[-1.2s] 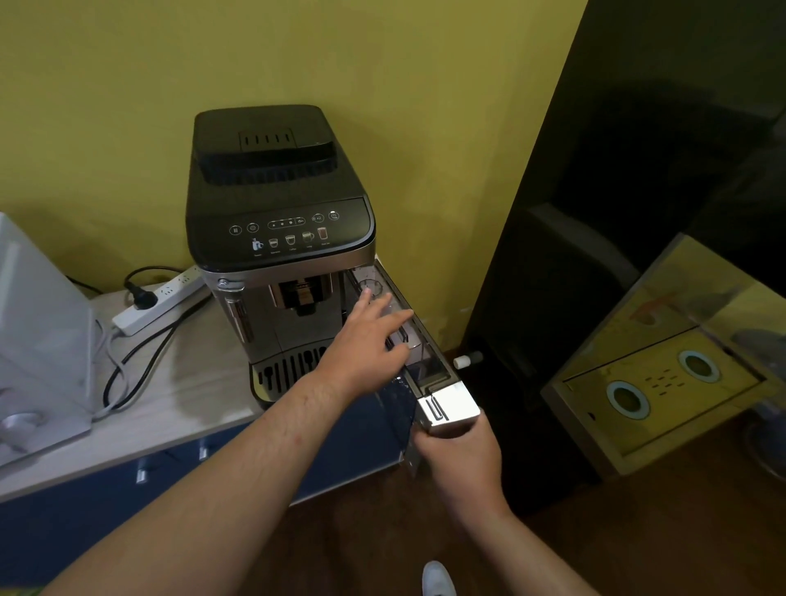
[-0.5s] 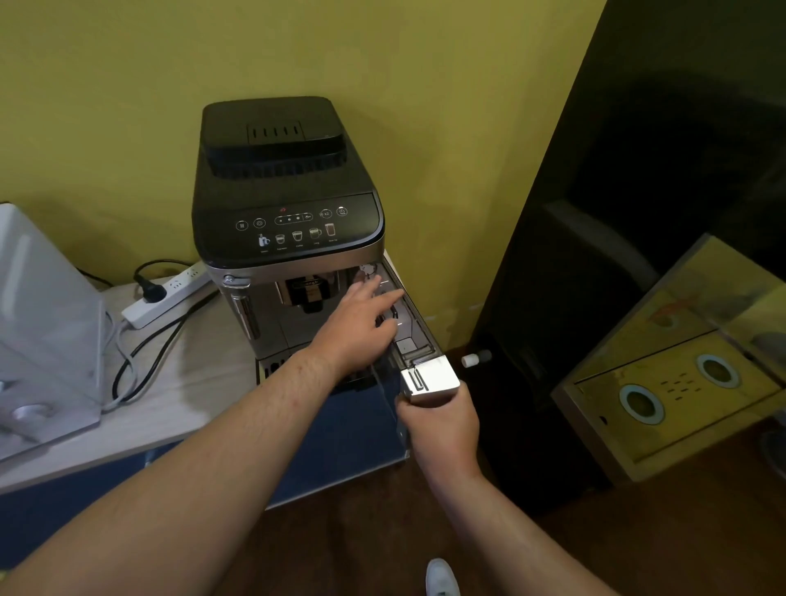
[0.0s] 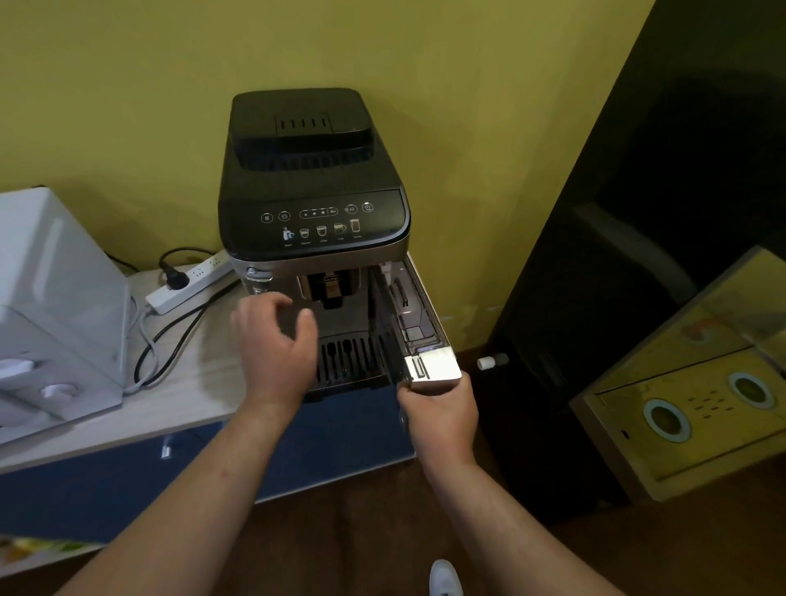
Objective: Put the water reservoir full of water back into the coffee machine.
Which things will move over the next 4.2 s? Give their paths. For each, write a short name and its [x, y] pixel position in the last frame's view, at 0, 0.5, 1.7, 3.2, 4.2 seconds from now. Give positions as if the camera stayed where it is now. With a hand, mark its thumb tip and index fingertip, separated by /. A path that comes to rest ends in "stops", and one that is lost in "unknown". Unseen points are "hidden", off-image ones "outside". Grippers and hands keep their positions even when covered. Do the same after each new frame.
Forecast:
water reservoir with silver front: [414, 335] [410, 327] [400, 306] [392, 295] [385, 290]
left hand: [304, 310]/[296, 306] [258, 260]/[261, 254] [260, 264]/[263, 253] [267, 266]/[256, 246] [279, 273]/[260, 254]
right hand: [396, 388]/[429, 366] [388, 378]/[420, 358] [378, 331]/[405, 318] [384, 286]/[386, 268] [379, 273]/[385, 257]

